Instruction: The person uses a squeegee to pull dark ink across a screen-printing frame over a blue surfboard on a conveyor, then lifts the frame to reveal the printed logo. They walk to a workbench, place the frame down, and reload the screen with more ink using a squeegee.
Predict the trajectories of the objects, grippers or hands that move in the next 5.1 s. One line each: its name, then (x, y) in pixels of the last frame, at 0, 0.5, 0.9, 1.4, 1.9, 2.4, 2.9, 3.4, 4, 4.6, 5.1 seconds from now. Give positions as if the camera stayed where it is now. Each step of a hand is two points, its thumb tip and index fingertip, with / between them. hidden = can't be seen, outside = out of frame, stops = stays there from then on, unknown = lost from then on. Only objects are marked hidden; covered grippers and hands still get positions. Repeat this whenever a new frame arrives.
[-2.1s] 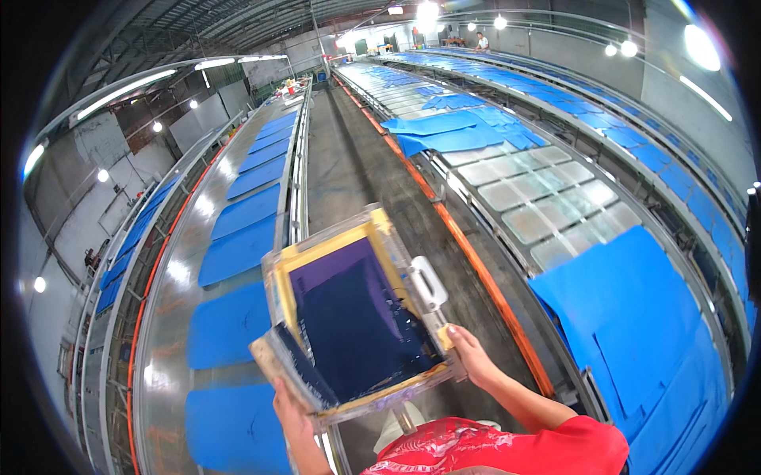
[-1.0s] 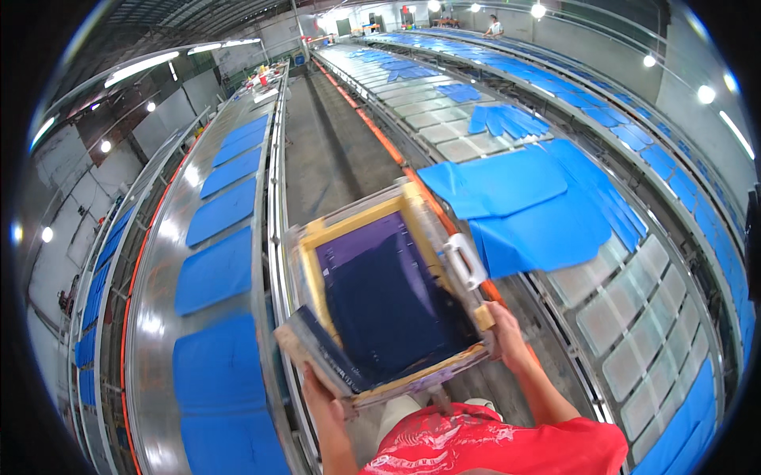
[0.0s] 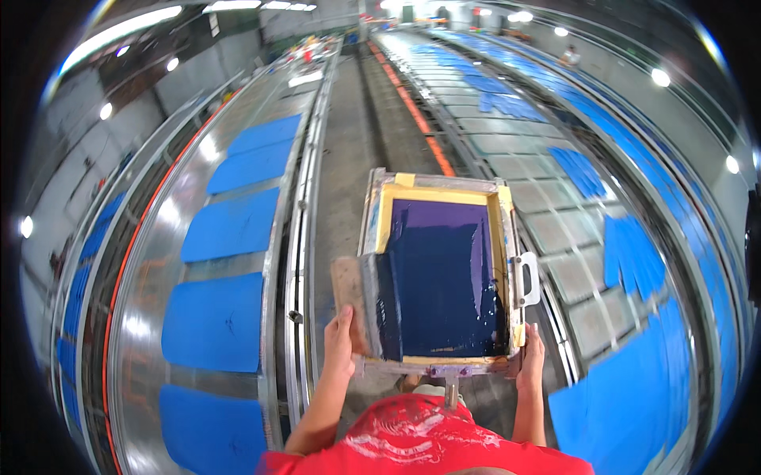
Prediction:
screen-printing frame with white handle: (439, 275) (365, 173) (383, 126) (378, 91) (367, 78) (378, 67) (358, 62) (364, 51) (353, 47) (359, 40) (359, 37)
wooden-handled squeegee: (366, 306) (325, 208) (352, 129) (349, 103) (343, 89) (358, 73) (344, 71) (348, 55) (341, 53) (347, 42) hidden
left hand: (346, 306)/(359, 314) (314, 209)/(323, 215) (340, 129)/(347, 138) (341, 102)/(347, 107) (337, 87)/(341, 92) (353, 72)/(357, 76) (341, 69)/(343, 73) (344, 54)/(347, 57) (339, 51)/(340, 55) (348, 43)/(345, 43) (358, 40)/(360, 43)
right hand: (535, 322)/(518, 317) (447, 176)/(441, 182) (452, 139)/(451, 151) (426, 92)/(423, 101) (405, 77)/(403, 83) (409, 68)/(407, 74) (382, 58)/(381, 61) (386, 54)/(385, 57) (372, 46)/(370, 49) (373, 42)/(372, 44) (363, 38)/(364, 41)

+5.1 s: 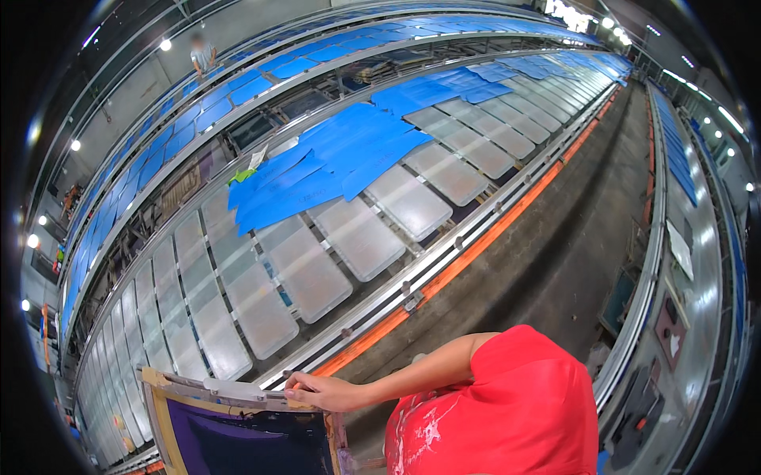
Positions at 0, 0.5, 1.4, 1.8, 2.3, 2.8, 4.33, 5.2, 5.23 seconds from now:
screen-printing frame with white handle: (247, 437) outside outside hidden hidden hidden hidden hidden hidden
left hand: (287, 433)/(276, 425) outside unknown
right hand: (287, 392)/(290, 392) (198, 466)/(208, 465) outside outside unknown

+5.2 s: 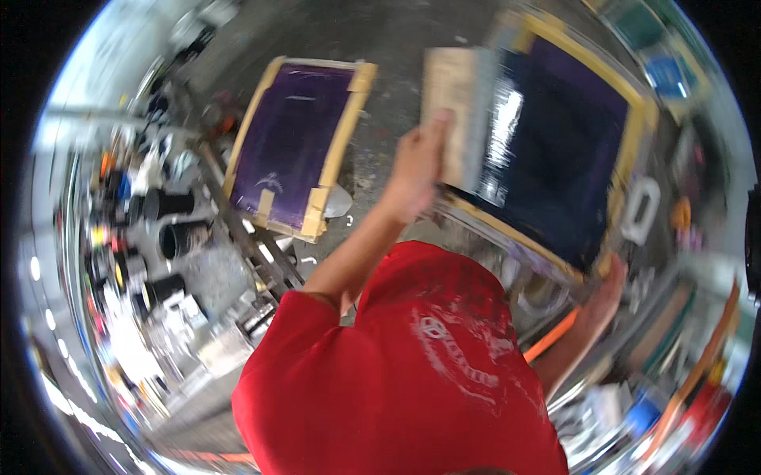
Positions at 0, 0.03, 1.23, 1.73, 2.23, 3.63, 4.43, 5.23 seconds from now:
screen-printing frame with white handle: (553, 148) (558, 159) (310, 8) (268, 11) (252, 27) (229, 67) (234, 80) (232, 78)
wooden-handled squeegee: (464, 119) (486, 122) (300, 38) (265, 34) (261, 48) (239, 94) (249, 101) (246, 99)
left hand: (440, 118)/(458, 133) (442, 114)/(459, 130) (301, 44)/(312, 49) (264, 38)/(275, 38) (261, 49)/(271, 49) (235, 94)/(250, 95) (245, 103)/(260, 103) (242, 99)/(256, 101)
right hand: (621, 272)/(617, 254) (623, 266)/(618, 249) outside outside outside (252, 27)/(258, 29) (256, 44)/(261, 44) (255, 44)/(258, 44)

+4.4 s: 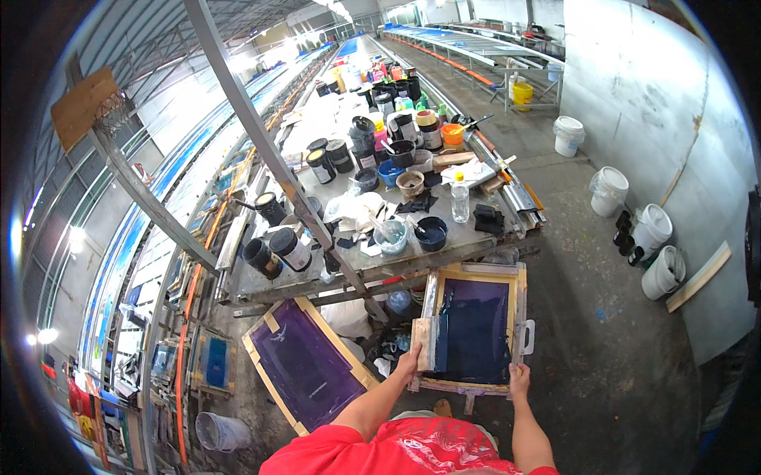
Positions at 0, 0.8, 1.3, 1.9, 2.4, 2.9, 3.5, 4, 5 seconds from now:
wooden-handled squeegee: (428, 344) (424, 344) (422, 339) (421, 339) (421, 340) (420, 340) (419, 339) (409, 336) (414, 350)
left hand: (418, 342)/(425, 352) (417, 342)/(420, 352) (416, 336)/(417, 346) (416, 336)/(416, 344) (415, 336)/(416, 346) (416, 337)/(416, 349) (411, 336)/(413, 348) (399, 336)/(405, 345) (410, 363)/(409, 359)
right hand: (511, 364)/(520, 364) (508, 364)/(519, 362) (519, 401)/(528, 399) (527, 438)/(529, 442) (528, 434)/(529, 438) (530, 441)/(530, 446) (543, 438)/(543, 442) (554, 387)/(556, 388) (503, 354)/(519, 328)

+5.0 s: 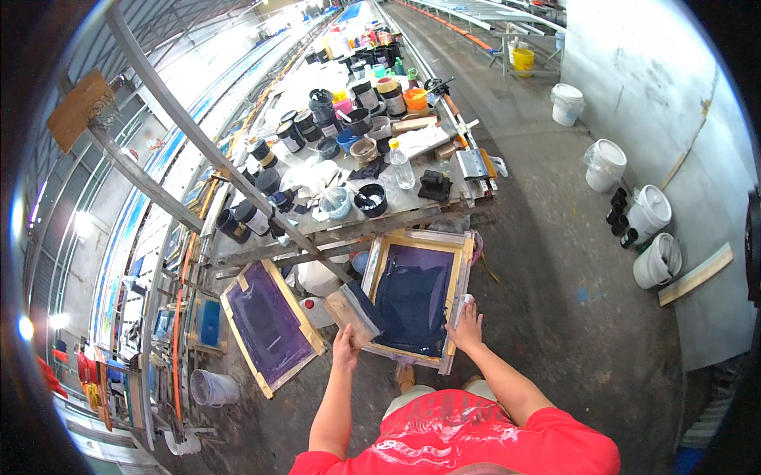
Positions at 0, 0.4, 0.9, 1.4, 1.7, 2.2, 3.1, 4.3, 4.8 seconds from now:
wooden-handled squeegee: (354, 313) (352, 292) (372, 276) (371, 269) (395, 260) (429, 262) (410, 339) (402, 272) (397, 287)
left hand: (348, 325)/(351, 322) (350, 309)/(348, 302) (372, 292)/(367, 284) (384, 276)/(379, 278) (396, 276)/(395, 272) (416, 272)/(423, 264) (398, 343)/(410, 334) (388, 277)/(397, 269) (385, 293)/(392, 285)
right hand: (447, 327)/(468, 302) (451, 326)/(470, 301) (451, 322)/(477, 301) (448, 316)/(469, 288) (457, 319)/(481, 296) (452, 317)/(472, 296) (451, 307)/(466, 291) unknown

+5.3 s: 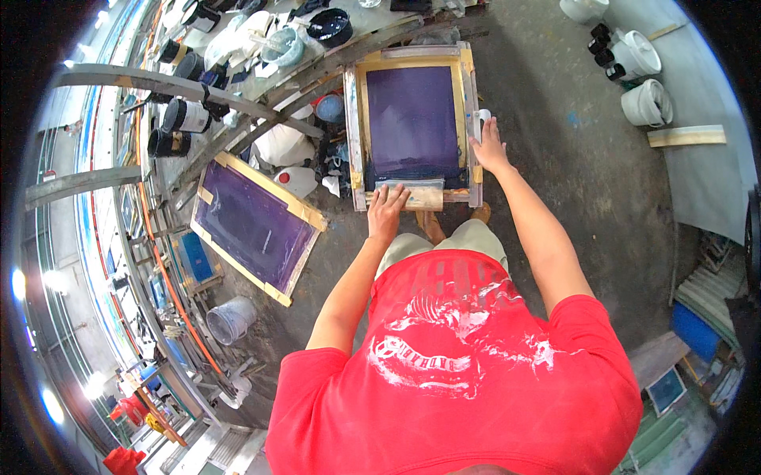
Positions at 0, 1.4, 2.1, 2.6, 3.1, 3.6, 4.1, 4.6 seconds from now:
wooden-handled squeegee: (410, 195) (397, 168) (405, 141) (421, 181) (415, 212) (370, 173) (400, 207) (394, 214)
left hand: (399, 205)/(406, 191) (386, 180)/(393, 166) (406, 165)/(398, 146) (405, 192)/(414, 174) (399, 219)/(408, 204) (379, 187)/(366, 183) (406, 206)/(396, 210) (399, 212)/(389, 215)

